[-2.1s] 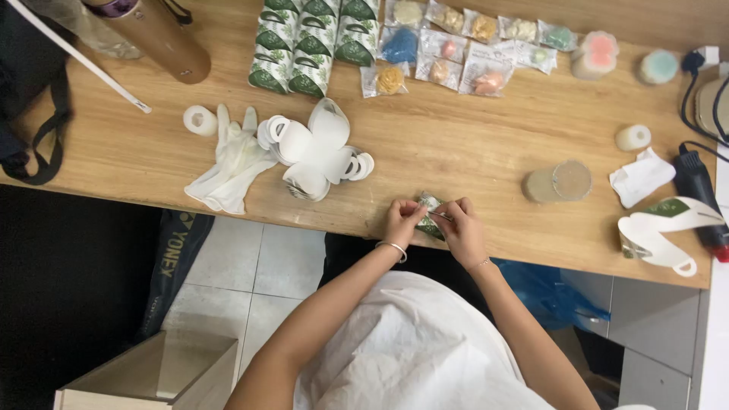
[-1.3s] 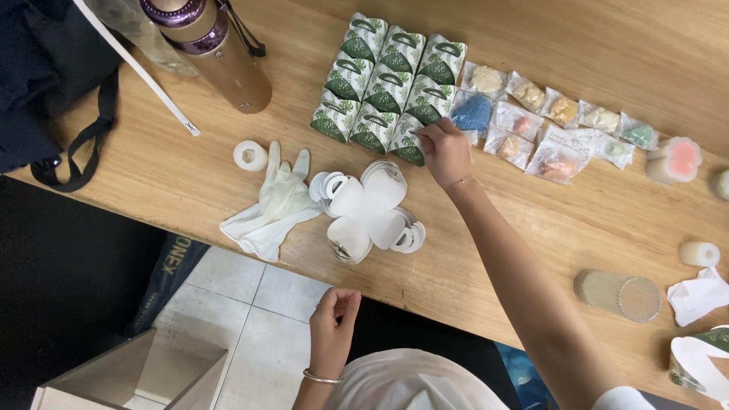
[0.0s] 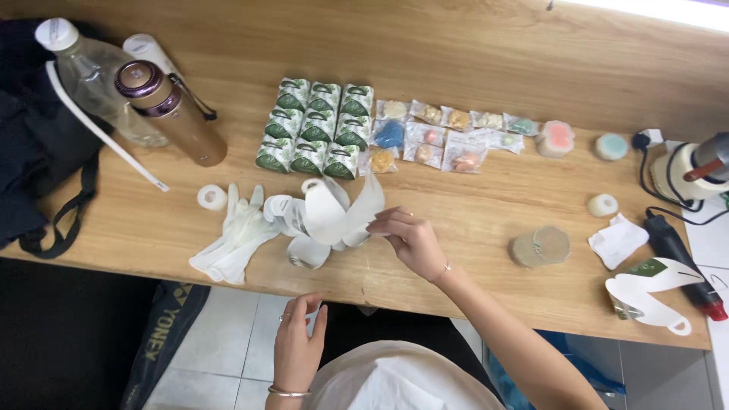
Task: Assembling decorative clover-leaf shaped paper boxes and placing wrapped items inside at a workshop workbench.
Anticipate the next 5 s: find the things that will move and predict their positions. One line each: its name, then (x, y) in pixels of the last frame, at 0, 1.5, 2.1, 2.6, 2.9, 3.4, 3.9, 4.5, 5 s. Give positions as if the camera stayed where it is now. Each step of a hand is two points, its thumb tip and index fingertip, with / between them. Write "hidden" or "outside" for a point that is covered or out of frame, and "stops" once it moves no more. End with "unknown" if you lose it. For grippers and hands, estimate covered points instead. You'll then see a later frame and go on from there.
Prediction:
green and white paper box: (345, 213) (410, 242) (419, 252) (427, 257) (432, 257) (424, 256) (420, 269) (421, 274) (428, 279)
wrapped yellow item: (379, 162) (367, 167) (420, 249) (430, 255) (434, 257) hidden hidden hidden hidden
left hand: (325, 307)/(317, 298) (375, 267)/(372, 263) (410, 243)/(393, 217) (403, 255)/(394, 251) (425, 264)/(407, 240) (418, 277)/(420, 253) (408, 262)/(387, 236) (415, 270)/(419, 258) (425, 272)/(420, 265)
right hand: (387, 236)/(371, 230) (370, 185)/(375, 157) (412, 260)/(427, 240) (434, 266)/(452, 242) (454, 275)/(467, 266) (428, 263)/(438, 270) (434, 266)/(438, 265) (428, 270)/(429, 259) (428, 287)/(431, 262)

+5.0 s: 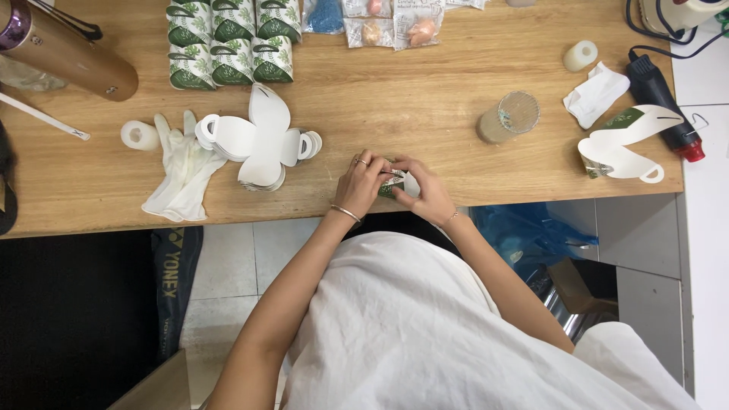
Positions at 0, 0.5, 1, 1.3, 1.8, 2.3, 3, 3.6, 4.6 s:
green and white paper box: (395, 183) (399, 181) (394, 178) (386, 178) (370, 154) (163, 97) (200, 96) stops
green and white paper box: hidden hidden hidden hidden hidden hidden hidden (251, 143) (368, 136)
stack of clover-shaped box blanks: (260, 140) (260, 140) (260, 140) (260, 140) (260, 140) (249, 154) (249, 158) (274, 141) (274, 141)
white latex gloves: (182, 172) (182, 172) (182, 172) (182, 172) (182, 172) (182, 172) (153, 166) (105, 172) (130, 119)
left hand: (392, 177)/(385, 170) (387, 176)/(383, 169) (381, 177)/(387, 165) (377, 169)/(380, 171) (348, 176)/(345, 174) (241, 185)/(192, 162) (175, 192)/(155, 174) (170, 166)/(152, 155) (175, 202)/(164, 163)
right hand: (396, 192)/(394, 164) (415, 195)/(436, 159) (401, 184)/(406, 164) (391, 181)/(386, 172) (367, 151)/(365, 146) (129, 81)/(121, 74) (217, 135)/(206, 121) (309, 164)/(289, 155) (396, 117)/(402, 111)

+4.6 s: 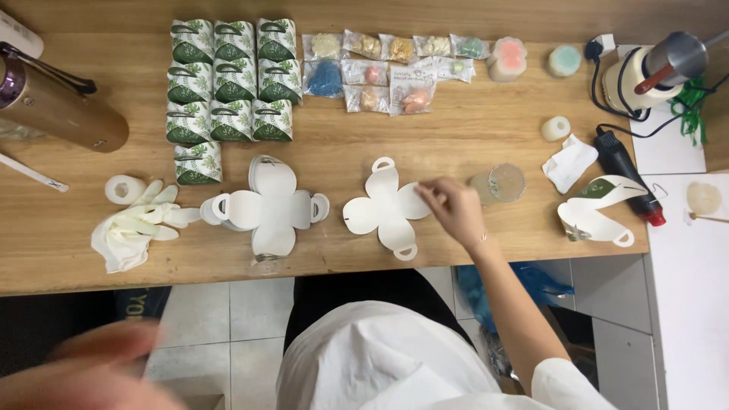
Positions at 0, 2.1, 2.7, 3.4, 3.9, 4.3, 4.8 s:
green and white paper box: (388, 208) (406, 178) (410, 197) (407, 196) (405, 206) stops
pink item in large wrapper: (413, 96) (400, 173) (408, 198) hidden hidden hidden hidden
left hand: (288, 360)/(277, 318) (62, 113)/(45, 116) (409, 191)/(390, 136) (406, 187)/(402, 178) (387, 210)/(381, 196) (406, 220)/(407, 203) (412, 218)/(413, 207)
right hand: (415, 193)/(421, 186) (387, 180)/(415, 157) (427, 266)/(428, 218) (413, 193)/(411, 190) (415, 205)/(416, 201) (415, 209)/(417, 205) (421, 217)/(424, 209)

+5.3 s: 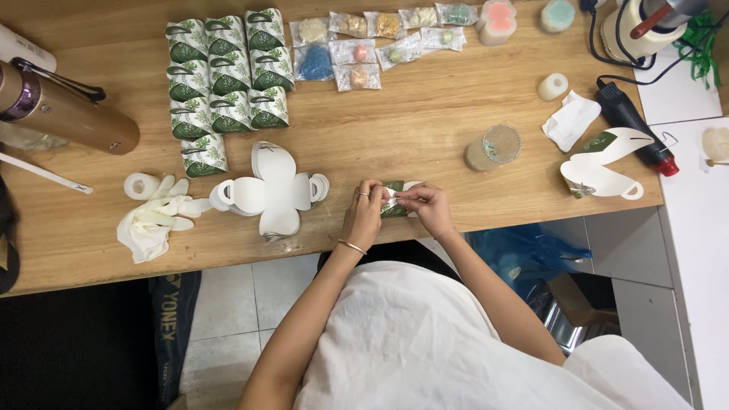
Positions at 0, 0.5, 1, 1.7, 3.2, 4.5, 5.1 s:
green and white paper box: (394, 198) (399, 198) (391, 197) (384, 201) (222, 151) (241, 136) (241, 136)
green and white paper box: hidden hidden hidden hidden hidden (344, 148) (397, 175)
stack of clover-shaped box blanks: (275, 192) (275, 192) (275, 192) (275, 192) (280, 204) (300, 190) (300, 190)
left hand: (382, 199)/(384, 194) (385, 200)/(379, 197) (386, 201)/(382, 194) (376, 200)/(372, 196) (275, 237)/(243, 220) (287, 174)/(277, 176) (375, 188)/(357, 172)
right hand: (400, 202)/(399, 194) (439, 190)/(454, 175) (401, 208)/(401, 194) (380, 206)/(381, 196) (226, 149)/(218, 131) (421, 126)/(418, 126) (360, 82)/(360, 61)

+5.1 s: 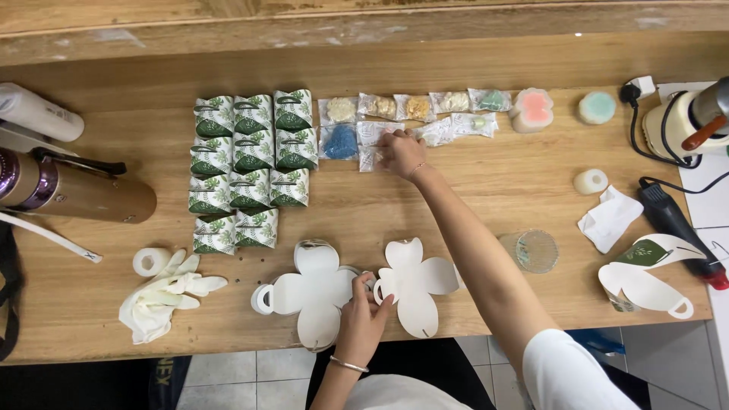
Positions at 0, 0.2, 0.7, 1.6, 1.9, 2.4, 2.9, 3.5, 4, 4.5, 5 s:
small wrapped peach item: (379, 159) (380, 164) (402, 270) (412, 271) (405, 271) hidden hidden hidden hidden hidden hidden
left hand: (391, 298)/(372, 277) (390, 299)/(375, 277) (397, 312)/(373, 269) (406, 300)/(398, 274) (404, 292)/(398, 272) (408, 319)/(407, 287) (406, 316)/(406, 297) (412, 286)/(411, 278) stops
right hand: (380, 167)/(381, 146) (378, 175)/(384, 154) (415, 286)/(406, 268) (440, 275)/(447, 266) (425, 289)/(427, 280) (418, 301)/(413, 276) (425, 285)/(426, 278) (419, 285)/(419, 277) (419, 285)/(421, 278) (422, 286)/(423, 278) (426, 290)/(426, 280)

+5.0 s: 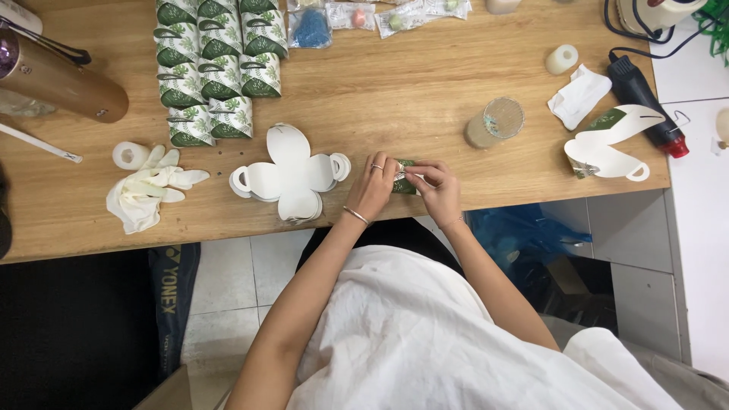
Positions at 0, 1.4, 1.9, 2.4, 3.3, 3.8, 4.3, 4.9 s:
green and white paper box: (190, 125) (190, 125) (190, 125) (190, 125) (146, 128) (170, 128) (164, 128) (164, 128)
green and white paper box: (404, 177) (405, 170) (404, 168) (391, 165) (241, 97) (237, 117) (245, 115) (245, 115)
left hand: (393, 174)/(393, 169) (400, 174)/(394, 167) (396, 171)/(393, 163) (386, 171)/(387, 162) (160, 139)/(134, 140) (185, 127)/(146, 116) (205, 165)/(167, 151) (252, 216)/(222, 195)
right hand: (408, 178)/(408, 168) (428, 174)/(429, 151) (413, 178)/(412, 162) (393, 176)/(390, 168) (251, 89)/(250, 83) (240, 111)/(240, 107) (277, 124)/(283, 111) (316, 174)/(326, 156)

